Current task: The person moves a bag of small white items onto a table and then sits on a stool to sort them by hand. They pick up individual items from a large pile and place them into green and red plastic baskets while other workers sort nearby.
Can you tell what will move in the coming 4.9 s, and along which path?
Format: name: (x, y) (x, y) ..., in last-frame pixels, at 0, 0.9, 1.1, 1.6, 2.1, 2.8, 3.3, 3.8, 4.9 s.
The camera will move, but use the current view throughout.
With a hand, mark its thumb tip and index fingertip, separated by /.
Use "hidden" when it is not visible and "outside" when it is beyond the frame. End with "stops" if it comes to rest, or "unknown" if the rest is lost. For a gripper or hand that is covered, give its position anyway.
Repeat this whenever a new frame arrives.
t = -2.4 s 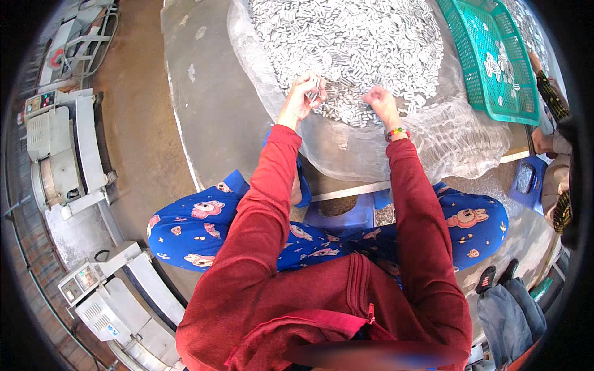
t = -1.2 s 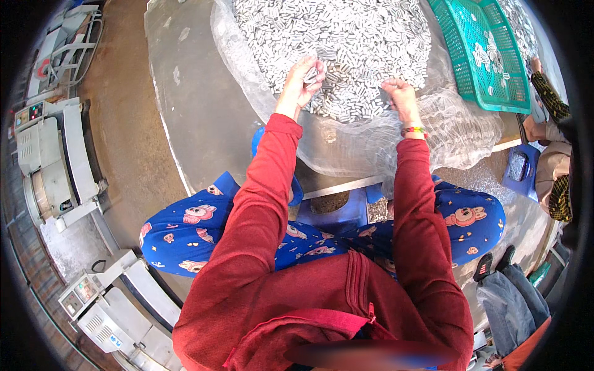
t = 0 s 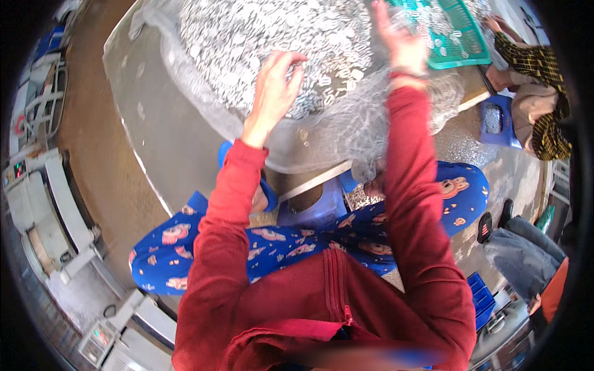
handful of silver slotted metal pieces: hidden hidden (273, 83) (295, 73) (318, 63) (283, 73) (275, 76) (267, 79) hidden
left hand: (298, 75)/(305, 66) (275, 77)/(279, 70) (274, 77)/(278, 75) (296, 89)/(293, 92) (321, 46)/(323, 54) (288, 66)/(291, 61) (294, 88)/(291, 81) (268, 67)/(275, 66) (310, 70)/(308, 66)
right hand: (391, 21)/(384, 12) (325, 87)/(327, 84) (333, 77)/(339, 67) (342, 85)/(345, 72) (333, 104)/(338, 97) (337, 88)/(338, 77) (343, 79)/(340, 76) (330, 112)/(327, 103) (327, 108)/(331, 98)

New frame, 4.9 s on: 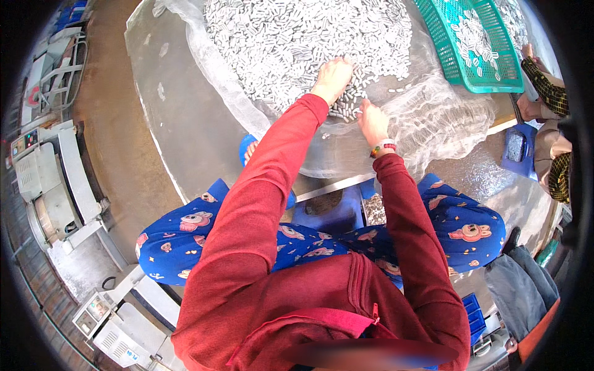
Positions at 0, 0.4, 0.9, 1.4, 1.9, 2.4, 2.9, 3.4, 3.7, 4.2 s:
handful of silver slotted metal pieces: hidden hidden (269, 95) (285, 94) hidden hidden hidden (291, 86) (308, 75) (316, 62)
handful of silver slotted metal pieces: hidden hidden (377, 87) (374, 97) hidden hidden hidden (356, 98) (361, 94) (368, 95)
left hand: (345, 71)/(343, 66) (339, 86)/(338, 80) (270, 81)/(270, 81) (286, 79)/(289, 81) (316, 106)/(310, 100) (320, 112)/(313, 100) (305, 79)/(303, 82) (296, 69)/(298, 76) (313, 57)/(313, 59) (331, 70)/(325, 68)
right hand: (357, 111)/(362, 102) (353, 71)/(363, 66) (374, 79)/(368, 70) (368, 85)/(363, 86) (360, 113)/(364, 107) (362, 75)/(358, 69) (337, 86)/(348, 86) (350, 86)/(349, 83) (362, 86)/(353, 82) (375, 81)/(359, 77)

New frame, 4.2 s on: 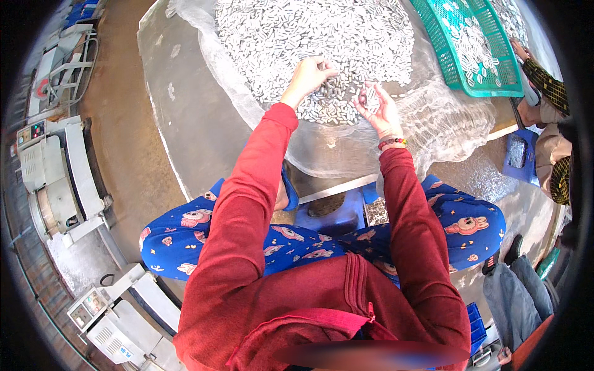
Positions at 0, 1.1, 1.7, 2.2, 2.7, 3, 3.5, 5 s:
handful of silver slotted metal pieces: hidden hidden (306, 82) (284, 107) (278, 114) (289, 119) (284, 105) hidden
handful of silver slotted metal pieces: hidden hidden hidden hidden hidden hidden (339, 103) (379, 97)
left hand: (336, 75)/(330, 73) (329, 118)/(314, 97) (311, 89)/(311, 73) (287, 115)/(278, 106) (272, 106)/(274, 106) (291, 122)/(278, 119) (286, 94)/(288, 96) (334, 99)/(329, 90)
right hand: (378, 86)/(363, 83) (340, 123)/(340, 93) (353, 83)/(350, 68) (346, 94)/(348, 90) (332, 95)/(327, 85) (333, 89)/(334, 80) (330, 94)/(336, 92) (377, 87)/(371, 80)

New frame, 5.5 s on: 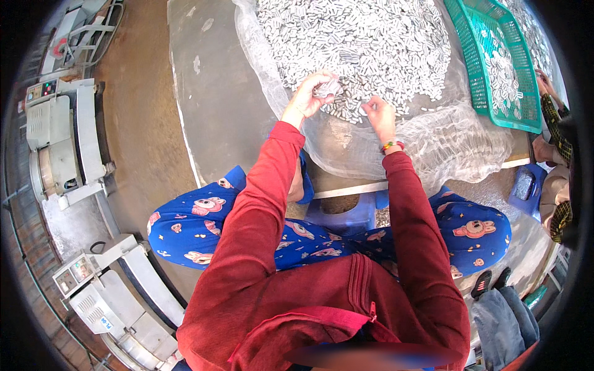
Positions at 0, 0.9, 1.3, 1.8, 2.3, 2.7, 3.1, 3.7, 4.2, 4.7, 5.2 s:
handful of silver slotted metal pieces: (365, 109) (384, 113) (445, 94) (508, 79) hidden hidden hidden hidden hidden hidden hidden
handful of silver slotted metal pieces: hidden hidden hidden hidden (337, 84) hidden hidden hidden (326, 78) (345, 84) (327, 90)
left hand: (329, 79)/(333, 79) (332, 79)/(333, 77) (403, 107)/(410, 89) (321, 80)/(313, 80) (334, 89)/(339, 75) (312, 78)/(308, 81) (341, 91)/(333, 93) (344, 97)/(335, 96) (334, 69)/(338, 73) (344, 86)/(339, 83) (330, 85)/(328, 92)
right hand: (366, 106)/(370, 107) (385, 119)/(380, 90) (408, 99)/(389, 84) (517, 76)/(494, 60) (376, 115)/(375, 100) (365, 81)/(363, 67) (362, 96)/(353, 81) (385, 102)/(385, 93) (378, 103)/(378, 100) (408, 98)/(398, 104) (376, 111)/(380, 110)

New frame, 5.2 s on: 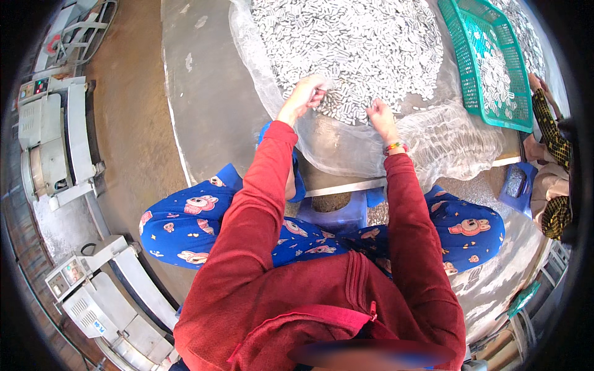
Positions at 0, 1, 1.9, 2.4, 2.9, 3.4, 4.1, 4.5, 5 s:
handful of silver slotted metal pieces: (320, 88) (314, 91) (318, 86) (320, 84) (303, 77) (295, 74) (329, 86) (347, 93) hidden
handful of silver slotted metal pieces: (393, 109) (390, 108) (395, 109) (398, 109) hidden hidden hidden (392, 95) (389, 100)
left hand: (323, 84)/(321, 90) (310, 70)/(329, 78) (338, 99)/(337, 90) (328, 83)/(330, 77) (306, 67)/(309, 72) (294, 59)/(301, 67) (339, 79)/(328, 80) (359, 86)/(357, 87) (337, 75)/(333, 76)
right hand: (368, 110)/(372, 109) (384, 98)/(383, 97) (368, 94)/(366, 94) (403, 95)/(393, 91) (359, 124)/(358, 117) (361, 124)/(360, 118) (375, 77)/(378, 86) (388, 80)/(390, 86) (367, 69)/(372, 60)

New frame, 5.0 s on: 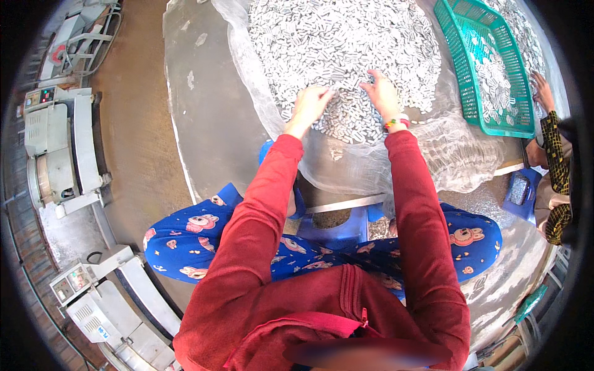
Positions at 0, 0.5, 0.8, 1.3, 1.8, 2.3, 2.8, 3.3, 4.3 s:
handful of silver slotted metal pieces: hidden hidden hidden (318, 97) (350, 105) (392, 118) hidden hidden hidden
handful of silver slotted metal pieces: (386, 115) (382, 120) (380, 124) (384, 132) (367, 126) (383, 120) (446, 91) hidden hidden
left hand: (333, 92)/(330, 93) (321, 96)/(315, 90) (321, 90)/(316, 96) (314, 89)/(315, 83) (324, 92)/(318, 89) (391, 130)/(400, 119) (350, 86)/(357, 77) (332, 116)/(327, 103) (322, 122)/(332, 110)
right hand: (364, 84)/(369, 75) (354, 120)/(354, 115) (373, 108)/(365, 103) (389, 123)/(383, 117) (380, 112)/(363, 103) (392, 103)/(382, 98) (462, 85)/(454, 79) (416, 83)/(417, 74) (352, 130)/(350, 120)

